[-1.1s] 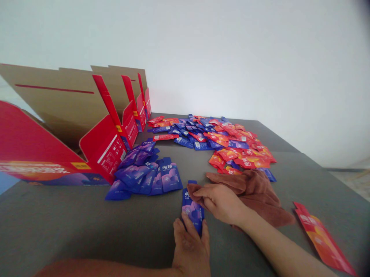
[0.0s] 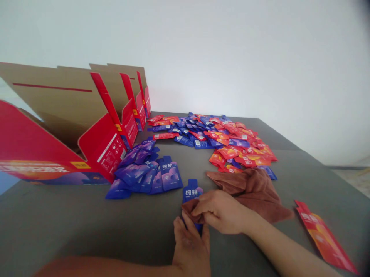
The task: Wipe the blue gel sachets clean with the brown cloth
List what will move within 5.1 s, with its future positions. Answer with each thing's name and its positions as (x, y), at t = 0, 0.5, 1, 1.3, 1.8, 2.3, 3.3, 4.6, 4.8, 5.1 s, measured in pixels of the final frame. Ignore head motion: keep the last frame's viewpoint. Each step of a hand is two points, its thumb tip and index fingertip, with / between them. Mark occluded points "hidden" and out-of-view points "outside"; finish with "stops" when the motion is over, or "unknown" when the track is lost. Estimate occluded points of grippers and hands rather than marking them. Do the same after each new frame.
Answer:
left hand: (196, 240)/(204, 224) (195, 238)/(204, 222) (193, 239)/(204, 222) (197, 238)/(204, 222) (200, 239)/(205, 222) (199, 241)/(205, 224) (194, 239)/(204, 222) (195, 239)/(205, 224) (194, 240)/(204, 223) (192, 231)/(201, 215)
right hand: (205, 215)/(196, 225) (207, 199)/(199, 203) (205, 199)/(196, 202) (205, 201)/(198, 203) (204, 201)/(199, 206) (205, 220)/(195, 228) (206, 197)/(196, 197) (201, 212)/(192, 220) (205, 197)/(194, 199) (208, 192)/(197, 190)

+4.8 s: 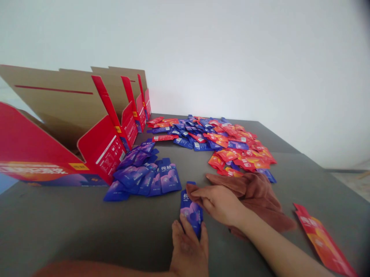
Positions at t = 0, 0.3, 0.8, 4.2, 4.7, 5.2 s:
brown cloth: (256, 197) (258, 198) (259, 199) (255, 192) (253, 190) (252, 188)
blue gel sachet: (191, 210) (191, 207) (186, 192) (197, 209) (195, 221) (196, 220)
left hand: (192, 244)/(203, 227) (191, 234)/(199, 218) (195, 231)/(190, 191) unknown
right hand: (204, 200)/(193, 202) (207, 195)/(195, 193) (210, 192)/(198, 189) (203, 195)/(198, 184) (199, 202)/(192, 199) (197, 197)/(194, 195)

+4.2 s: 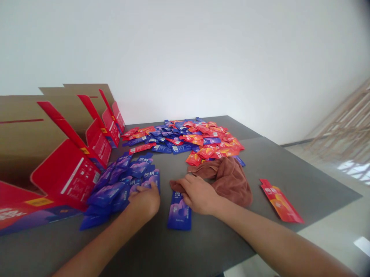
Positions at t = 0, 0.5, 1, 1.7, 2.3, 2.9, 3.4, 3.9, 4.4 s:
blue gel sachet: (180, 210) (180, 222) (181, 220) (181, 219) stops
right hand: (184, 196)/(178, 186) (181, 203)/(174, 202) (179, 199)/(177, 198) (187, 199)/(183, 199) (187, 204)/(182, 206) (186, 210)/(181, 212) (186, 224)/(179, 229) (187, 206)/(182, 210) (187, 206)/(182, 210)

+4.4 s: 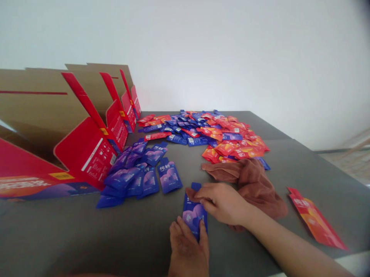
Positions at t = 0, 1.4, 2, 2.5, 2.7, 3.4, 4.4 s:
right hand: (203, 203)/(197, 205) (203, 209)/(196, 211) (204, 223)/(196, 226) (204, 214)/(196, 217) (204, 225)/(195, 230) (205, 226)/(195, 230) (204, 209)/(197, 211)

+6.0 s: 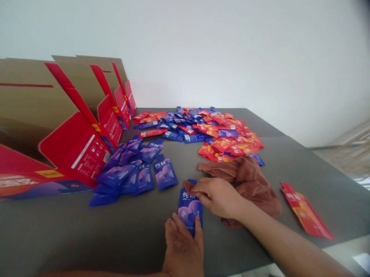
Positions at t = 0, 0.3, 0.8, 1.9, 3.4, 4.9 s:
right hand: (199, 195)/(193, 198) (198, 218)/(189, 221) (198, 200)/(192, 202) (204, 206)/(198, 211) (203, 222)/(196, 228) (203, 220)/(196, 228)

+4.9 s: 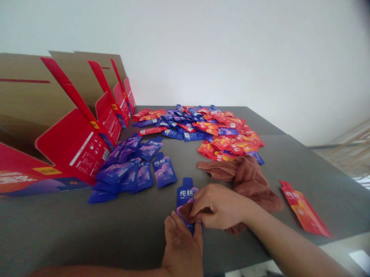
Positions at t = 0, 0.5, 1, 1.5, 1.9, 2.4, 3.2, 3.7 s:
left hand: (184, 239)/(196, 221) (183, 237)/(194, 218) (181, 237)/(196, 216) (183, 241)/(194, 222) (183, 238)/(195, 216) (182, 239)/(195, 218) (185, 237)/(194, 217) (186, 232)/(195, 213)
right hand: (202, 217)/(195, 225) (194, 204)/(187, 204) (201, 198)/(196, 202) (196, 219)/(194, 224) (195, 193)/(188, 193) (200, 212)/(198, 217) (194, 203)/(185, 204) (203, 187)/(195, 184)

